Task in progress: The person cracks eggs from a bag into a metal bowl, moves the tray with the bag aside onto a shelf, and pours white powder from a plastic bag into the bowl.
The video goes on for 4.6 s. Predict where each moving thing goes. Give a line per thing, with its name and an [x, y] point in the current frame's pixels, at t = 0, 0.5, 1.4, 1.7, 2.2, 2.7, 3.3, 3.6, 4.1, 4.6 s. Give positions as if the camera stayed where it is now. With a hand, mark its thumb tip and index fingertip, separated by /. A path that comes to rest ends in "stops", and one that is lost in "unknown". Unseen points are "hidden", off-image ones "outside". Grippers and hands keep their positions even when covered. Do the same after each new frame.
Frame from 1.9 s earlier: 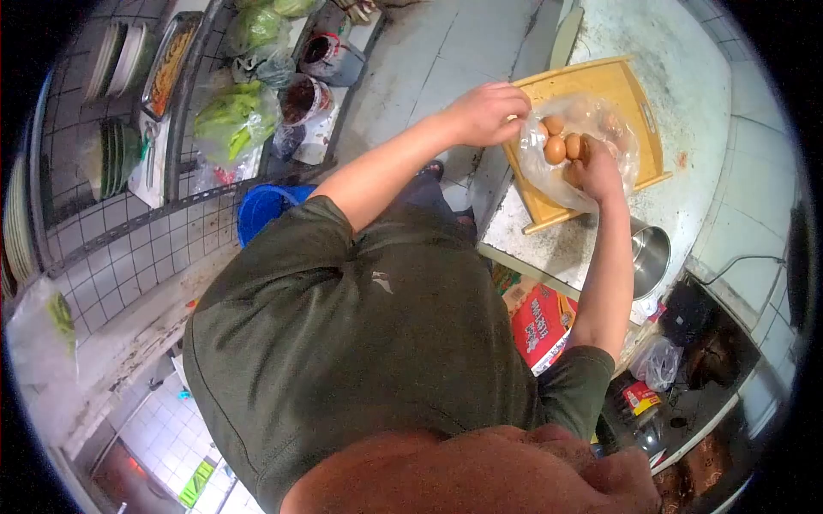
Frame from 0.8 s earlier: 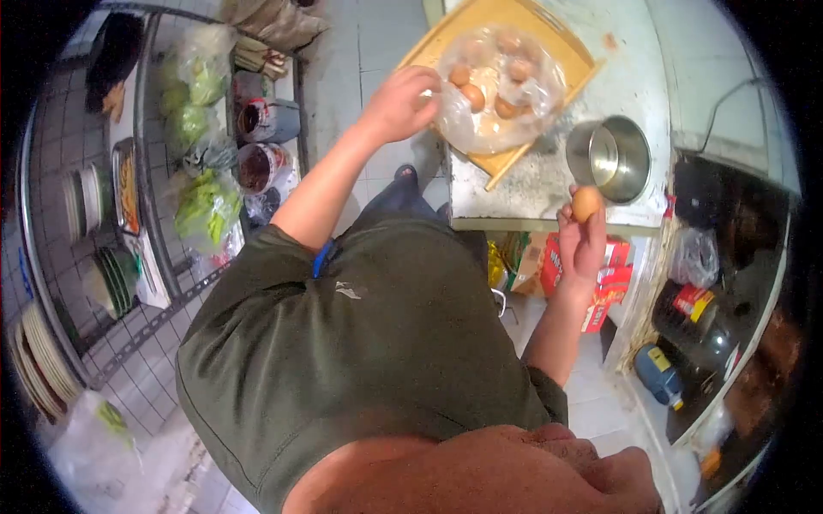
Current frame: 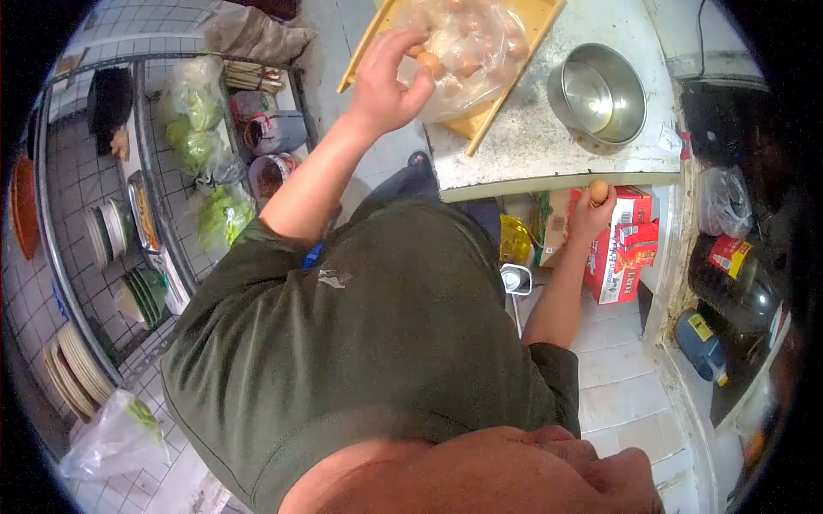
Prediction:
brown egg: [598, 191] [599, 190] [608, 193] [638, 173] [636, 105] [630, 89] [634, 88] [632, 87] [635, 79] [621, 83]
left hand: [423, 67]/[427, 37] [451, 71]/[456, 42] [467, 77]/[481, 53] [556, 105]/[575, 85] [626, 105]/[643, 96] [627, 98]/[631, 82] [634, 95]/[629, 83] [627, 89]/[630, 80] [625, 79]/[627, 70] [620, 76]/[620, 69]
right hand: [590, 188]/[608, 186] [589, 187]/[611, 184] [598, 186]/[618, 185] [649, 182]/[637, 159] [656, 104]/[629, 91] [645, 76]/[622, 82] [645, 72]/[633, 74] [647, 78]/[638, 80] [641, 79]/[644, 82] [632, 85]/[636, 90]

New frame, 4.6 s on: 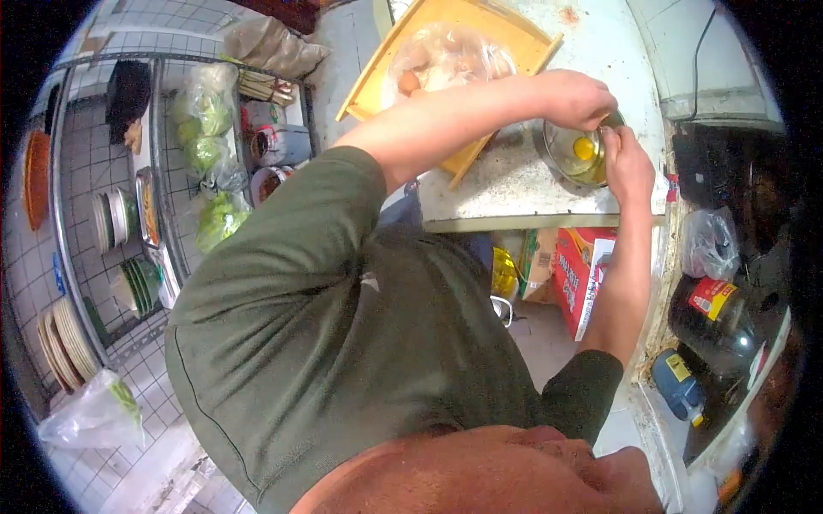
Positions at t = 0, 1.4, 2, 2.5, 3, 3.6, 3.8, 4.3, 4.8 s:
clear plastic bag of eggs: [449, 58] [449, 58] [449, 58] [449, 58] [453, 84] [462, 79] [454, 82] [430, 90] [431, 95]
brown egg: [601, 127] [621, 128] [449, 152] [280, 326] hidden hidden hidden hidden hidden
brown egg: hidden hidden hidden hidden hidden hidden [462, 110] [443, 99] [471, 100]
left hand: [599, 120]/[600, 114] [619, 127]/[620, 114] [462, 172]/[456, 144] [283, 323]/[275, 321] [335, 279]/[328, 278] [426, 147]/[427, 123] [409, 157]/[403, 140] [394, 172]/[390, 153] [397, 169]/[392, 149]
right hand: [612, 129]/[618, 133] [641, 121]/[614, 113] [469, 100]/[453, 112] [350, 212]/[359, 194] [425, 97]/[429, 91] [473, 107]/[486, 84] [459, 105]/[466, 87] [441, 110]/[448, 90] [484, 104]/[473, 87]

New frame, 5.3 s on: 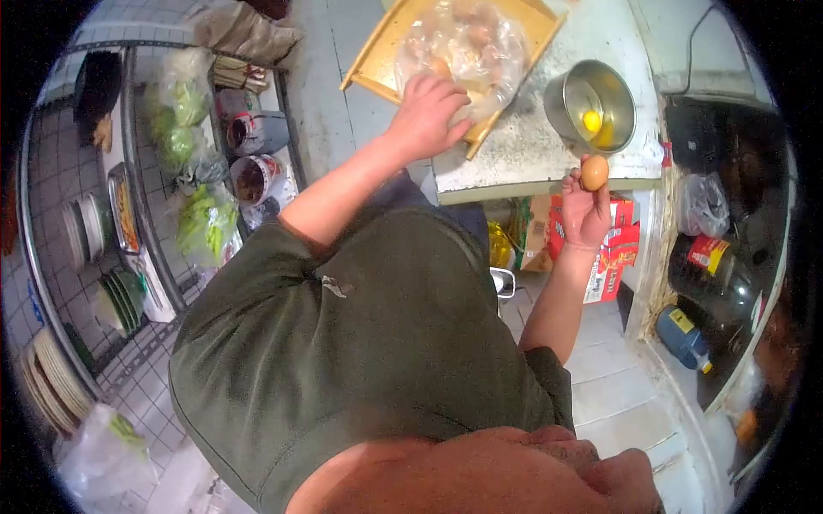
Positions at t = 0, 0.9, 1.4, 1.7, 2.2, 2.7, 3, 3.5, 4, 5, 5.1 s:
brown egg: [593, 172] [595, 191] [594, 195] [604, 198] [630, 176] [634, 121] [630, 111] [630, 103] [632, 99] [619, 91] [618, 88]
right hand: [606, 184]/[598, 159] [589, 190]/[604, 186] [588, 192]/[605, 190] [593, 193]/[612, 194] [643, 185]/[631, 167] [648, 120]/[631, 112] [645, 99]/[624, 104] [644, 91]/[630, 97] [644, 89]/[633, 91] [631, 97]/[636, 99] [636, 95]/[636, 97]

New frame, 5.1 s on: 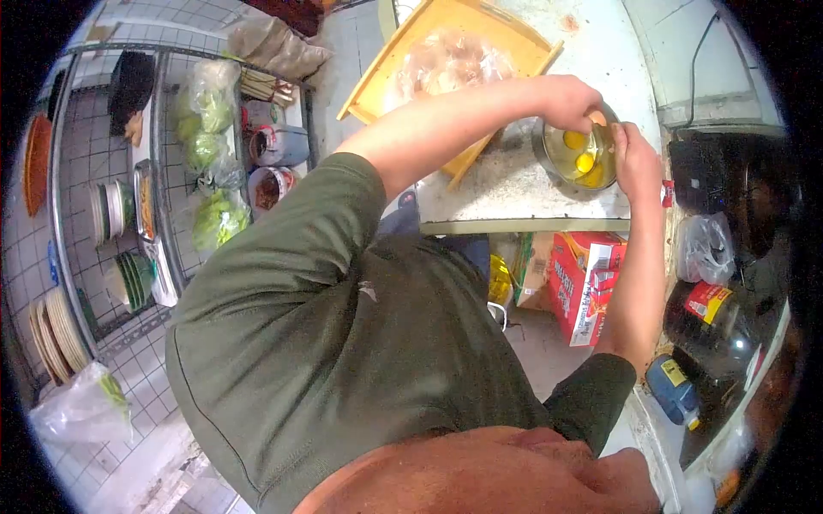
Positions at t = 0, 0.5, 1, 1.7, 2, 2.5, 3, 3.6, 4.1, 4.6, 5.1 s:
clear plastic bag of eggs: [450, 63] [450, 63] [450, 63] [450, 63] [447, 89] [457, 86] [453, 87] [419, 89] [408, 90] [448, 85] [448, 85]
brown egg: [599, 120] [602, 108] [604, 120] [257, 290] hidden hidden hidden hidden hidden hidden hidden
brown egg: hidden hidden hidden hidden hidden hidden [440, 76] [442, 75] [472, 98] [585, 245] [581, 241]
left hand: [586, 127]/[602, 113] [595, 120]/[600, 103] [600, 128]/[608, 106] [262, 288]/[256, 287] [290, 317]/[279, 317] [442, 153]/[441, 134] [431, 142]/[428, 141] [410, 151]/[412, 148] [416, 152]/[413, 141] [457, 150]/[458, 136] [465, 155]/[463, 142]
right hand: [618, 126]/[621, 129] [622, 127]/[618, 125] [621, 112]/[600, 103] [358, 170]/[363, 149] [387, 149]/[391, 129] [462, 119]/[466, 100] [471, 99]/[485, 74] [447, 75]/[455, 64] [508, 95]/[482, 82] [602, 253]/[592, 224] [575, 230]/[594, 232]

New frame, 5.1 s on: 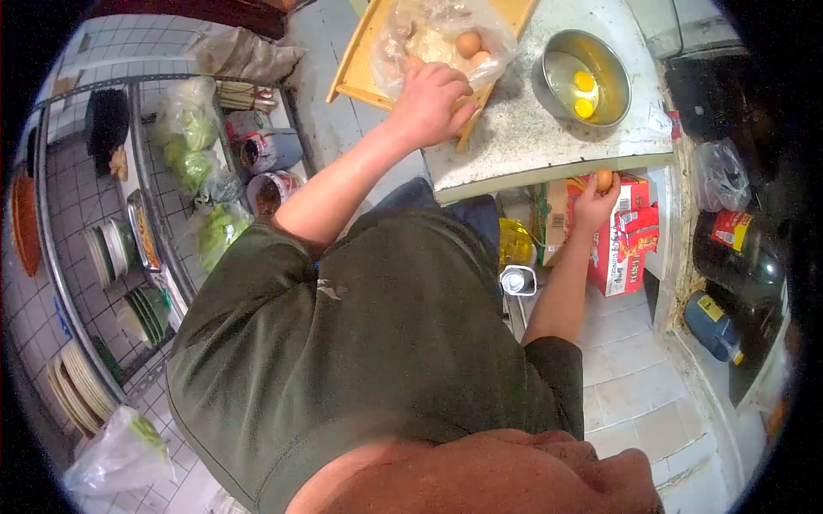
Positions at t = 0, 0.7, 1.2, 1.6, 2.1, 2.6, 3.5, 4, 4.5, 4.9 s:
brown egg: [603, 181] [598, 177] [612, 178] [625, 148] [627, 99] [621, 70] [612, 63] [612, 57] [602, 54] [614, 49]
left hand: [471, 106]/[467, 93] [475, 105]/[470, 94] [492, 109]/[491, 96] [601, 130]/[614, 115] [616, 99]/[629, 87] [617, 82]/[621, 64] [603, 68]/[614, 57] [596, 57]/[600, 46] [589, 62]/[595, 53] [610, 52]/[609, 35]
right hand: [595, 172]/[614, 171] [589, 173]/[610, 170] [607, 175]/[618, 168] [643, 151]/[622, 127] [640, 87]/[614, 86] [632, 54]/[615, 62] [616, 55]/[615, 59] [613, 62]/[627, 68] [613, 68]/[622, 70] [633, 59]/[621, 55]

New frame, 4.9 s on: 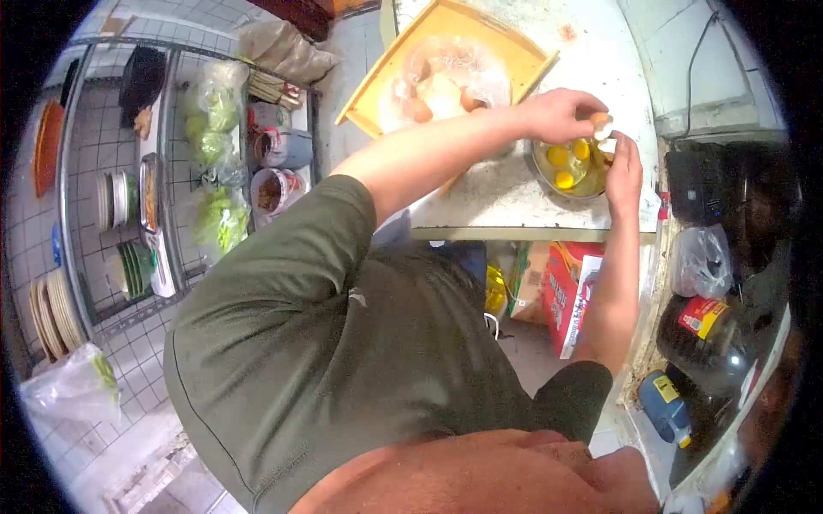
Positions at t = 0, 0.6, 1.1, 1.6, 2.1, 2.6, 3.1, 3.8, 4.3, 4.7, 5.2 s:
clear plastic bag of eggs: [445, 80] [445, 80] [373, 138] [407, 106] [444, 88] stops
brown egg: [602, 126] [570, 126] [282, 255] hidden hidden hidden hidden hidden hidden hidden hidden
brown egg: hidden hidden hidden hidden [414, 112] [455, 125] [565, 244] [574, 249] [609, 199] [594, 147] [598, 140]
left hand: [596, 128]/[602, 111] [572, 149]/[576, 116] [293, 262]/[274, 251] [286, 312]/[276, 318] [304, 246]/[292, 240] [312, 210]/[303, 201] [355, 158]/[349, 140] [380, 161]/[378, 138] [545, 175]/[567, 153] [582, 144]/[605, 139] [578, 136]/[600, 136]
right hand: [622, 137]/[614, 132] [596, 114]/[576, 101] [316, 176]/[327, 150] [405, 107]/[419, 93] [407, 122]/[408, 101] [444, 138]/[464, 111] [555, 239]/[573, 236] [564, 244]/[590, 246] [613, 206]/[610, 187] [603, 140]/[593, 137] [598, 148]/[601, 131]

